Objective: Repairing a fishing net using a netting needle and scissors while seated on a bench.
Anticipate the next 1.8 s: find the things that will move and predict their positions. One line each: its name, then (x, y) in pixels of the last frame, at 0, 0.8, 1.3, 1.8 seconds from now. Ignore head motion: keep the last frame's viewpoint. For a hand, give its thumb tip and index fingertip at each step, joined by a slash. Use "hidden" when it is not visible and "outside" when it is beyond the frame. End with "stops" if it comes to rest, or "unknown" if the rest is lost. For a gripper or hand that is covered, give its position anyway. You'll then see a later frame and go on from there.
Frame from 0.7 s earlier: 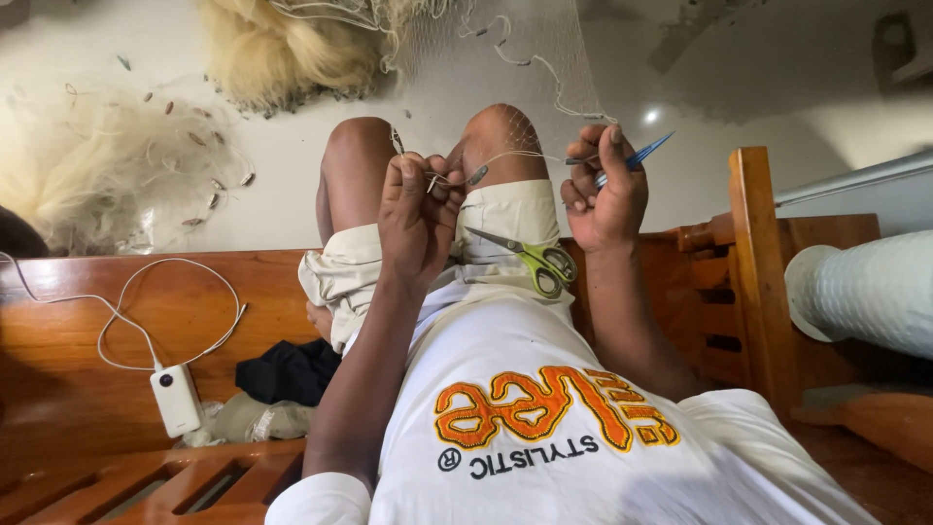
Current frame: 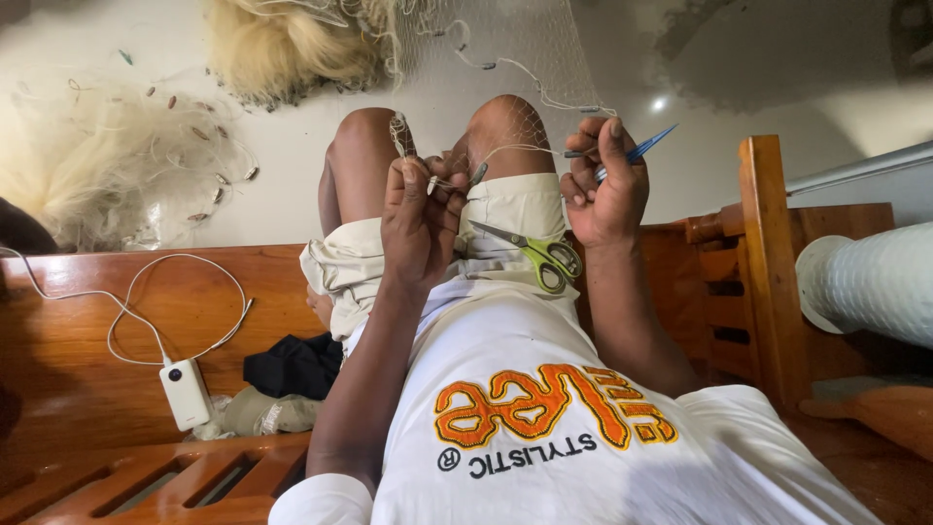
green-handled scissors: (534, 251) (534, 251) (530, 247) (558, 221)
blue netting needle: (636, 152) (620, 141) (563, 256) (579, 224)
fishing net with weighted line: (481, 95) (439, 97) (383, 102) (410, 103)
left hand: (406, 171)/(418, 172) (407, 178)/(420, 177) (417, 173)/(389, 172) (429, 170)/(398, 166)
right hand: (619, 124)/(589, 123) (591, 126)/(570, 129) (558, 272)/(552, 246) (564, 227)/(566, 199)

